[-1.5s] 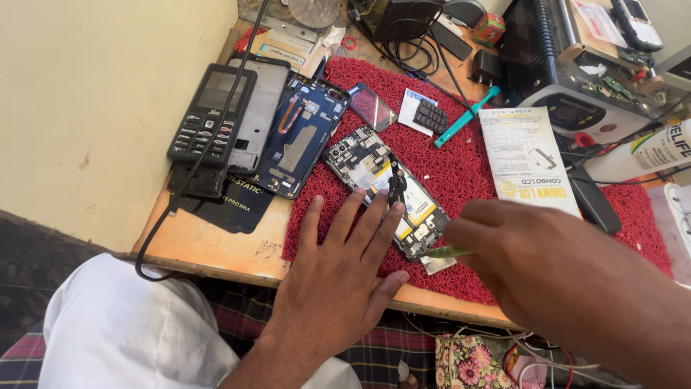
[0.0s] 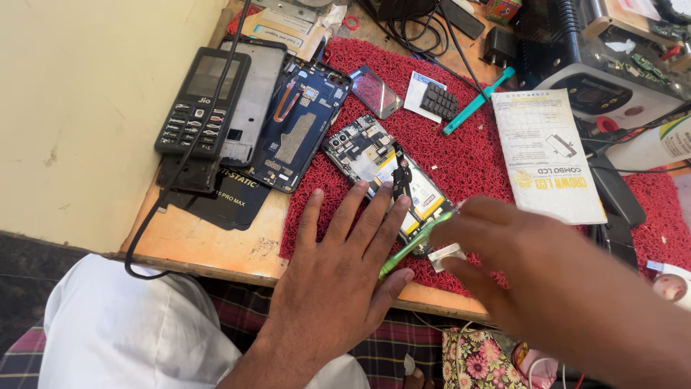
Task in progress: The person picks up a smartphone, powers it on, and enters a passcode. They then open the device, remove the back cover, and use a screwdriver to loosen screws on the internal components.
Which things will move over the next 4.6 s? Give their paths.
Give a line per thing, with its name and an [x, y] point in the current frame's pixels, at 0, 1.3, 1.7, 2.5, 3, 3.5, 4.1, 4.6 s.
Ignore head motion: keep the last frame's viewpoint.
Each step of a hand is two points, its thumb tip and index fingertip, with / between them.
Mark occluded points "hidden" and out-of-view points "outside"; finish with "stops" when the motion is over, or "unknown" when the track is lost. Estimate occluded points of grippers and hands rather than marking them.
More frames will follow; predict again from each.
green precision screwdriver: [416, 242] [488, 216] [483, 222] [482, 244] [478, 251] [474, 242] [476, 238] [483, 236]
left hand: [409, 275]/[398, 200] [416, 281]/[400, 200] stops
right hand: [448, 276]/[427, 245] [476, 238]/[479, 206] [474, 243]/[479, 213] [502, 251]/[537, 261] [506, 250]/[500, 228] [476, 246]/[452, 212] [479, 245]/[457, 212] [473, 251]/[462, 209]

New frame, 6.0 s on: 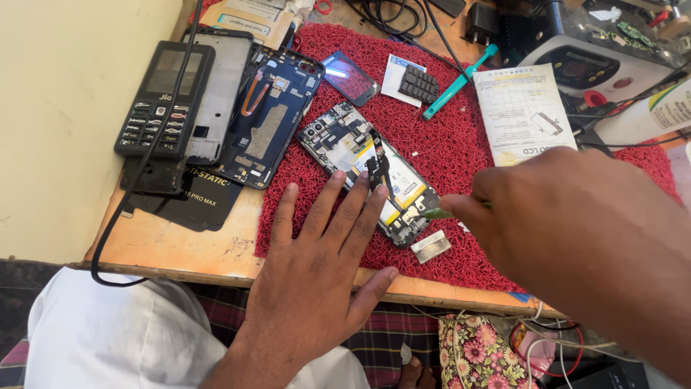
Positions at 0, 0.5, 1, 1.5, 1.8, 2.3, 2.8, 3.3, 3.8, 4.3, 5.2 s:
green precision screwdriver: [445, 213] [459, 200] [456, 195] [461, 186] [460, 194] [468, 195] [461, 193] [463, 187] [461, 188] [461, 187] [446, 183]
right hand: [458, 210]/[507, 223] [458, 215]/[462, 179] [455, 189]/[460, 169] [449, 197]/[451, 162] [446, 209]/[440, 158] [452, 205]/[442, 164] [453, 184]/[460, 163] [458, 176]/[466, 155] [454, 172]/[462, 155] [466, 171]/[467, 152] [451, 172]/[434, 134]

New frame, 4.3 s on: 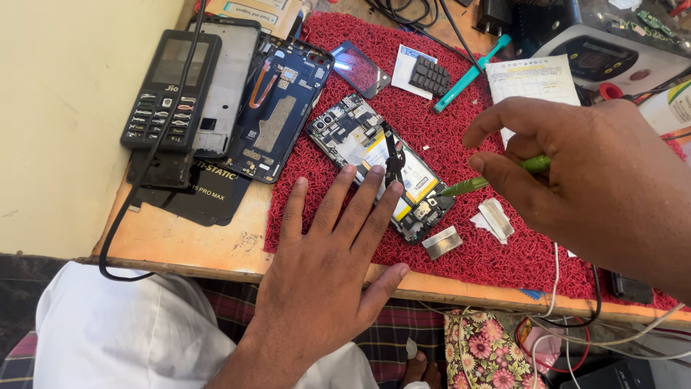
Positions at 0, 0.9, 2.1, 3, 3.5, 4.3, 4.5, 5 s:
green precision screwdriver: [479, 182] [464, 178] [499, 168] [495, 181] [475, 175] [479, 169] [477, 175] [489, 164]
left hand: [405, 269]/[389, 187] [405, 270]/[389, 187] [407, 273]/[392, 189] [406, 276]/[390, 192] [405, 274]/[389, 189] [412, 247]/[388, 177] [409, 242]/[388, 174] [410, 241]/[388, 176]
right hand: [485, 166]/[485, 146] [470, 167]/[452, 128] [461, 190]/[489, 177] [483, 193]/[484, 143] [478, 170]/[480, 146] [465, 176]/[449, 131] [484, 162]/[475, 141] [464, 168]/[448, 123]

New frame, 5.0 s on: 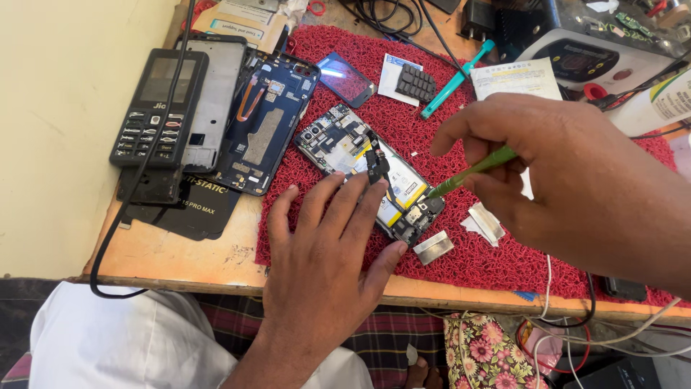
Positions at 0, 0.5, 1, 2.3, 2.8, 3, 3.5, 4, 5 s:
green precision screwdriver: [472, 172] [476, 170] [478, 166] [479, 154] [481, 166] [469, 171] [485, 150] [478, 158] [476, 164]
right hand: [448, 176]/[431, 133] [456, 185]/[447, 133] [467, 178]/[463, 139] [477, 153]/[487, 134] [481, 154]/[538, 183] [479, 168]/[526, 174] [473, 155]/[460, 115] [483, 150]/[485, 127] [479, 160]/[478, 144]

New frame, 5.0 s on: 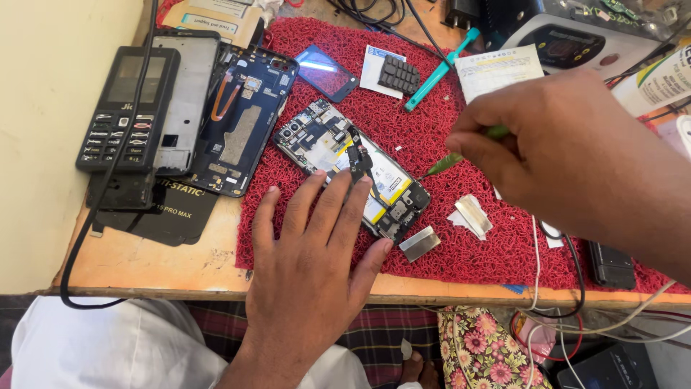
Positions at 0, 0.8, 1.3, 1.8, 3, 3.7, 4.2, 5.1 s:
green precision screwdriver: [457, 158] [471, 148] [488, 151] [485, 156] [461, 179] [465, 178] [470, 179] [475, 168]
right hand: [459, 153]/[458, 137] [472, 158]/[447, 119] [484, 157]/[479, 123] [483, 162]/[474, 120] [475, 178]/[511, 179] [470, 173]/[509, 179] [481, 176]/[527, 184] [478, 181]/[462, 138]

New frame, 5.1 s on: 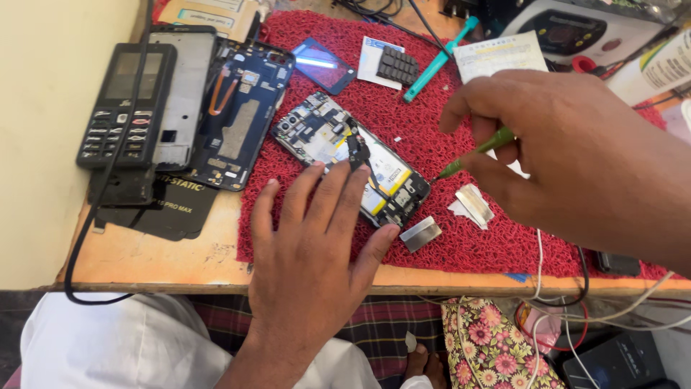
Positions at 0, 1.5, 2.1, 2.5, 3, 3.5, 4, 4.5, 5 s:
green precision screwdriver: [475, 153] [488, 173] [476, 159] [466, 159] [502, 140] [510, 106] [519, 68] stops
left hand: [391, 231]/[357, 169] [414, 241]/[364, 182] [406, 236]/[352, 176] [407, 238]/[355, 174] [404, 239]/[360, 172] [399, 237]/[362, 173] [400, 235]/[362, 170] [397, 233]/[362, 170] [401, 239]/[363, 170]
right hand: [478, 166]/[462, 124] [482, 158]/[474, 126] [486, 148]/[484, 123] [484, 150]/[482, 119] [493, 154]/[486, 115] [489, 149]/[466, 112] [442, 195]/[412, 149] [440, 203]/[406, 170] [443, 207]/[422, 173]

